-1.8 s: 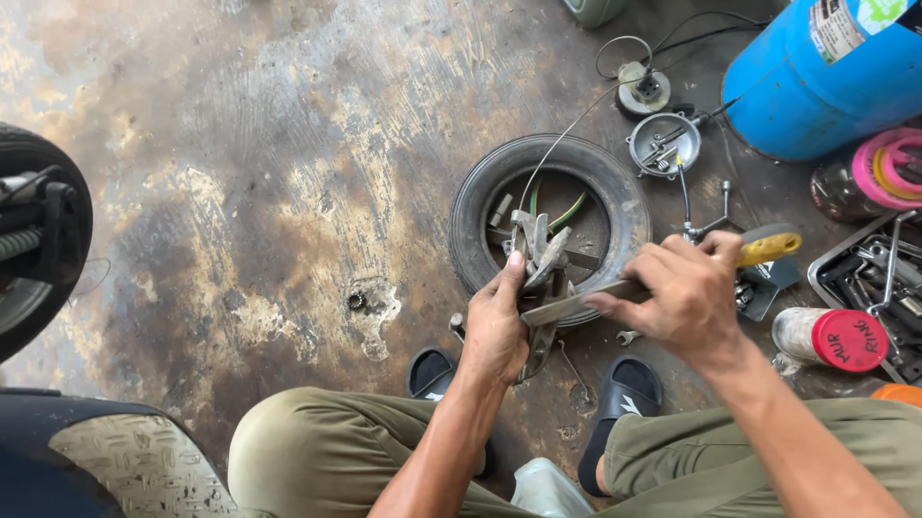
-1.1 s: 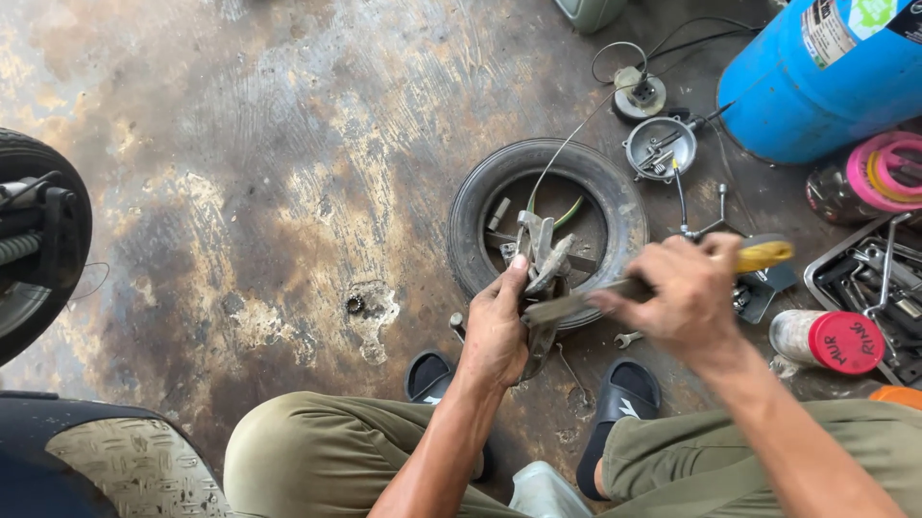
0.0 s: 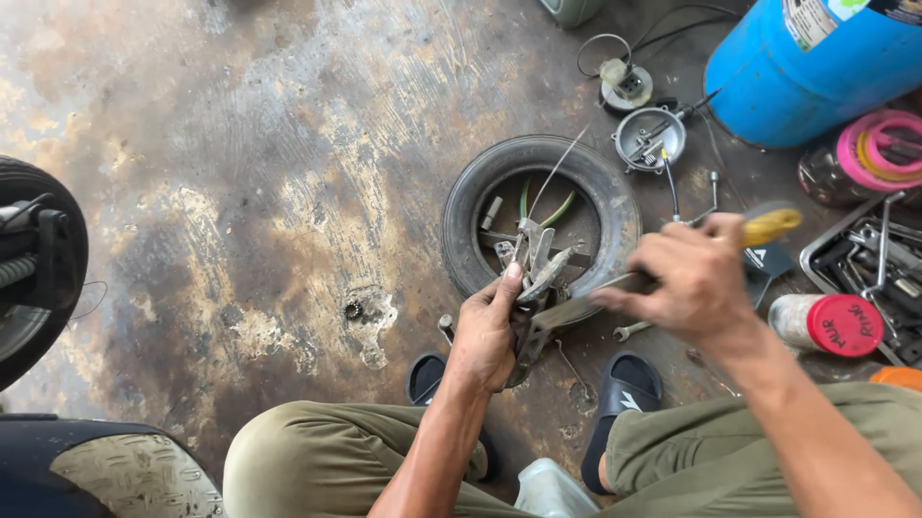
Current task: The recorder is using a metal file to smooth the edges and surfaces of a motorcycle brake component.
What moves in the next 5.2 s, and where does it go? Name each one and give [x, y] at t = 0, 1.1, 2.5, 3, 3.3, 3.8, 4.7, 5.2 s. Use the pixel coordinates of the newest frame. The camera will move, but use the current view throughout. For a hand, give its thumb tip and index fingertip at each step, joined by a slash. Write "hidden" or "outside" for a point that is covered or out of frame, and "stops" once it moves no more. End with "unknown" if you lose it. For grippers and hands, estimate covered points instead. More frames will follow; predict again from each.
metal file with yellow handle: [631, 283] [633, 288] [659, 281] [659, 311] [663, 292] [623, 303] [603, 300] [628, 271]
metal brake pedal and bracket assembly: [533, 302] [533, 308] [540, 306] [541, 299] [540, 294] [537, 286] [531, 280] [530, 277]
left hand: [518, 265]/[535, 284] [527, 270]/[537, 288] [517, 273]/[542, 300] [514, 268]/[547, 288] [514, 264]/[548, 286] [517, 247]/[542, 266] [520, 242]/[537, 254] [502, 240]/[528, 254]
right hand: [588, 293]/[630, 272] [594, 300]/[640, 278] [637, 333]/[649, 279] [606, 304]/[613, 292] [607, 299]/[609, 290] [566, 317]/[573, 293] [555, 312]/[554, 302] [606, 283]/[590, 272]

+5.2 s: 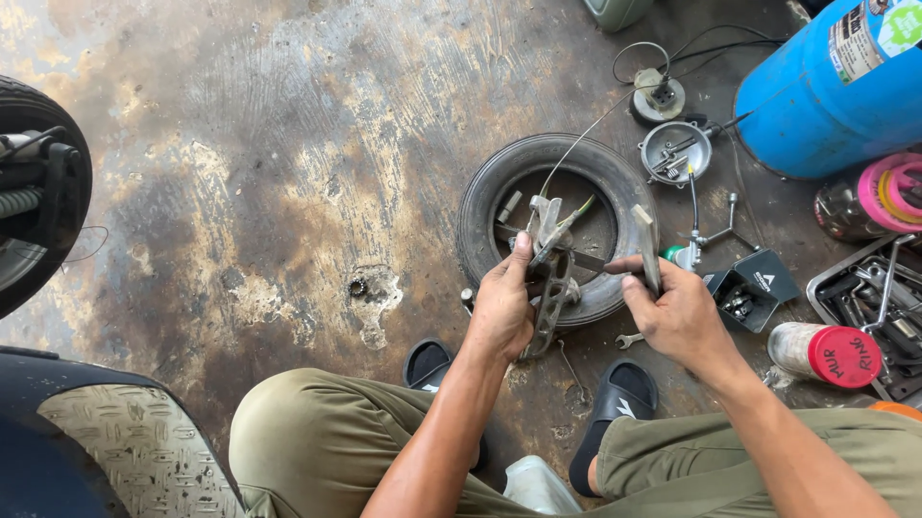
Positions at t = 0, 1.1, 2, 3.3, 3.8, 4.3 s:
metal file with yellow handle: [651, 276] [610, 277] [622, 264] [595, 338] [564, 345] [555, 343]
metal brake pedal and bracket assembly: [550, 273] [556, 275] [569, 261] [528, 262] stops
left hand: [527, 233]/[550, 250] [498, 229]/[560, 252] [506, 267]/[542, 284] [514, 284]/[519, 248] [500, 269]/[516, 243] [503, 280]/[497, 251]
right hand: [628, 286]/[612, 274] [573, 283]/[576, 290] [593, 244]/[603, 282] [593, 372]/[592, 296] [563, 370]/[564, 313] [560, 364]/[556, 316]

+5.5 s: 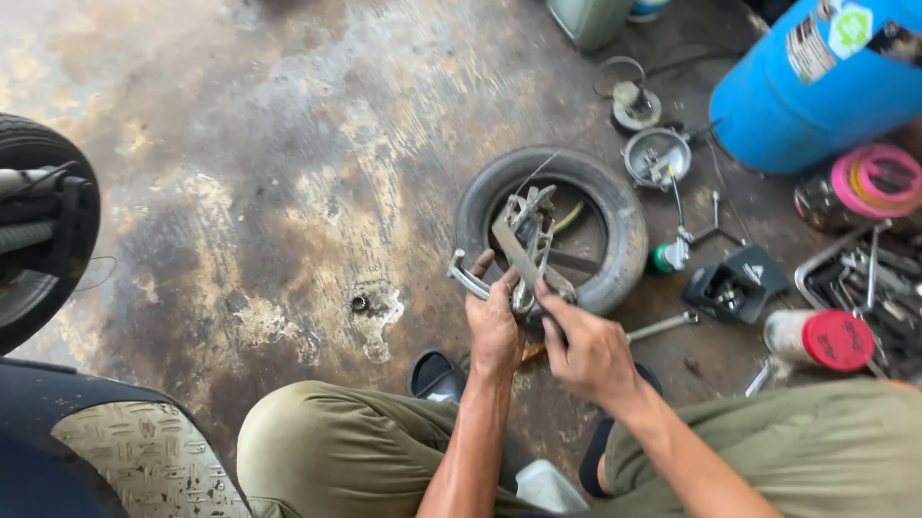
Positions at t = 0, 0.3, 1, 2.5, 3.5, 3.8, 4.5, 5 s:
metal file with yellow handle: [550, 305] [556, 304] [556, 315] [560, 329] [564, 329] [564, 318] [566, 305] [569, 294]
left hand: [512, 279]/[492, 255] [516, 275]/[494, 251] [515, 270]/[489, 252] [518, 275]/[499, 257] [519, 274]/[494, 262] [524, 272]/[497, 264] [524, 270]/[494, 262] [532, 266]/[500, 259]
right hand: [552, 327]/[544, 292] [558, 327]/[548, 288] [553, 329]/[543, 308] [565, 353]/[557, 316] [558, 344]/[550, 322] [565, 333]/[552, 306] [562, 324]/[552, 300] [567, 314]/[557, 293]

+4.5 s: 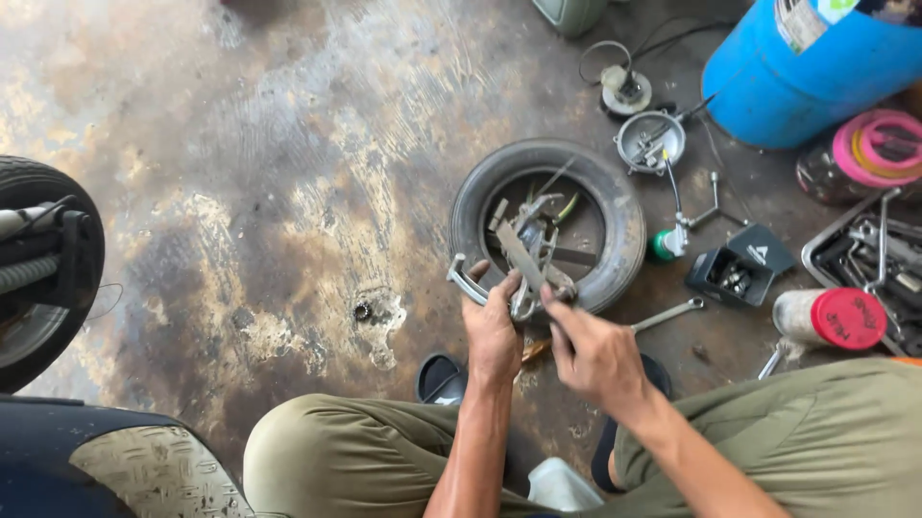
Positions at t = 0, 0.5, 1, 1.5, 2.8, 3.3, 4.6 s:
metal file with yellow handle: [555, 307] [557, 296] [562, 289] [559, 287] [554, 304] [554, 313] [559, 318]
left hand: [514, 273]/[485, 267] [521, 269]/[491, 263] [527, 270]/[497, 262] [527, 270]/[497, 263] [522, 276]/[494, 269] [520, 280]/[494, 266] [525, 274]/[502, 257]
right hand: [552, 325]/[541, 302] [556, 316]/[545, 296] [562, 310]/[551, 289] [563, 308]/[549, 285] [554, 318]/[548, 297] [553, 330]/[545, 311] [554, 333]/[543, 310]

